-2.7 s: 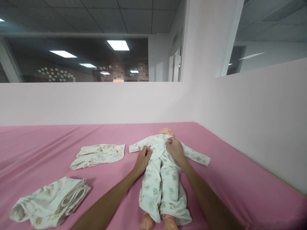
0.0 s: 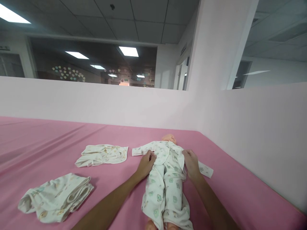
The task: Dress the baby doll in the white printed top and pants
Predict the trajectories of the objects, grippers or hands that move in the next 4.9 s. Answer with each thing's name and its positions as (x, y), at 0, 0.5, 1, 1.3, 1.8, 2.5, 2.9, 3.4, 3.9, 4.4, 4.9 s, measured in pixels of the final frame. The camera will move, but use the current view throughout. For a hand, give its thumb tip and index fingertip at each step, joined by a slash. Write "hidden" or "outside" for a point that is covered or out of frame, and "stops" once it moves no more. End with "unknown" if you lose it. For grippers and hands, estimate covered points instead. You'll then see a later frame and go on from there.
baby doll: (166, 158) (166, 158) (166, 158) (166, 158) (163, 153) (164, 150) (162, 152) (166, 155) stops
white top with green prints: (165, 151) (175, 155) (184, 159) (144, 158) (147, 157) (147, 156) (147, 158) (149, 158) (190, 165) (188, 161) (192, 166)
left hand: (155, 155)/(153, 159) (175, 148)/(171, 144) unknown
right hand: (183, 152)/(184, 153) (211, 168)/(213, 172) (208, 165)/(209, 166) (168, 144)/(166, 143) (151, 149)/(148, 144) (154, 141)/(153, 139) (149, 145)/(148, 141) unknown

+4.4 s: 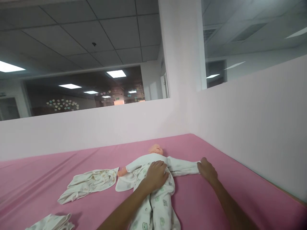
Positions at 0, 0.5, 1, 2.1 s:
white top with green prints: (179, 168) (185, 173) (188, 177) (186, 176)
left hand: (168, 172)/(168, 169) (168, 171)/(167, 169) (185, 172)/(189, 167) (186, 163)/(184, 157)
right hand: (201, 161)/(201, 163) (207, 158)/(212, 160) (192, 164)/(194, 166) (191, 161)/(191, 160)

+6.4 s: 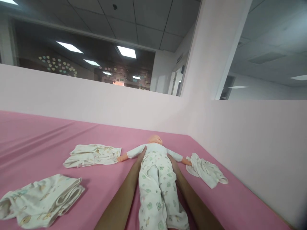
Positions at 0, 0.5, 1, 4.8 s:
baby doll: (156, 158) (162, 159) (170, 161) (170, 161)
white pants with green prints: (158, 189) (158, 189) (157, 192) (185, 205)

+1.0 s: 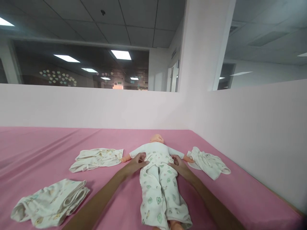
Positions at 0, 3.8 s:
white pants with green prints: (160, 187) (174, 195)
left hand: (149, 161)/(147, 158) (145, 152)/(140, 146)
right hand: (169, 162)/(170, 157) (215, 162)/(214, 163)

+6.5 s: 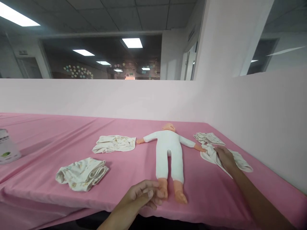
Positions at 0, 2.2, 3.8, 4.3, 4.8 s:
white top with green prints: (224, 160) (243, 164) stops
white top with yellow prints: (114, 144) (122, 171) (111, 184) (105, 197) (128, 173)
left hand: (154, 187)/(161, 186) (132, 134)/(115, 141) unknown
right hand: (215, 148)/(215, 149) (145, 161)/(147, 161) (156, 195)/(156, 178) (171, 202)/(190, 203) (166, 133)/(165, 136)

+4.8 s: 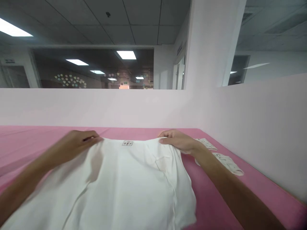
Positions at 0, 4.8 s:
white top with yellow prints: (122, 185) (139, 166)
left hand: (98, 137)/(96, 141) (131, 148)/(127, 151)
right hand: (160, 140)/(158, 143) (169, 147)/(172, 154)

